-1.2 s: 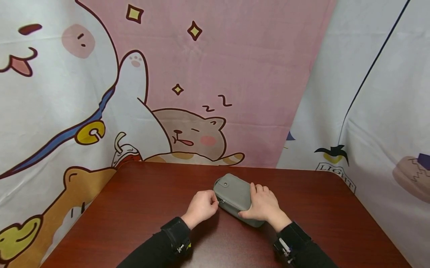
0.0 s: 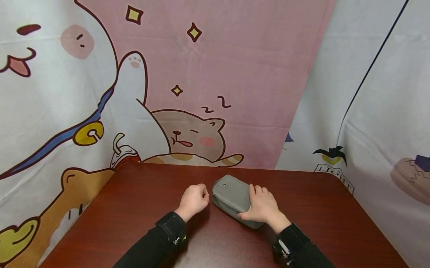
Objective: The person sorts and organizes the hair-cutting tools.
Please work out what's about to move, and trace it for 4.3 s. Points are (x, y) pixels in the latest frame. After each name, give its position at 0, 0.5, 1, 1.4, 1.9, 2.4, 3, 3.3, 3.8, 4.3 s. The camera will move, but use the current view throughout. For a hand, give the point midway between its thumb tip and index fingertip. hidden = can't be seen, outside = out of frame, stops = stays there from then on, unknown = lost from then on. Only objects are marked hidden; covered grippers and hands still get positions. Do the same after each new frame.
gray zippered case: (239, 201) (239, 201) (239, 201) (240, 205) (241, 207) (241, 208) (241, 208) (241, 209) (242, 210) hidden
left hand: (209, 198) (209, 194) (209, 191) (206, 201) (206, 207) (208, 198) (211, 190) (214, 189) (218, 189) unknown
right hand: (247, 201) (247, 201) (247, 201) (249, 204) (250, 206) (250, 206) (250, 206) (250, 208) (252, 210) unknown

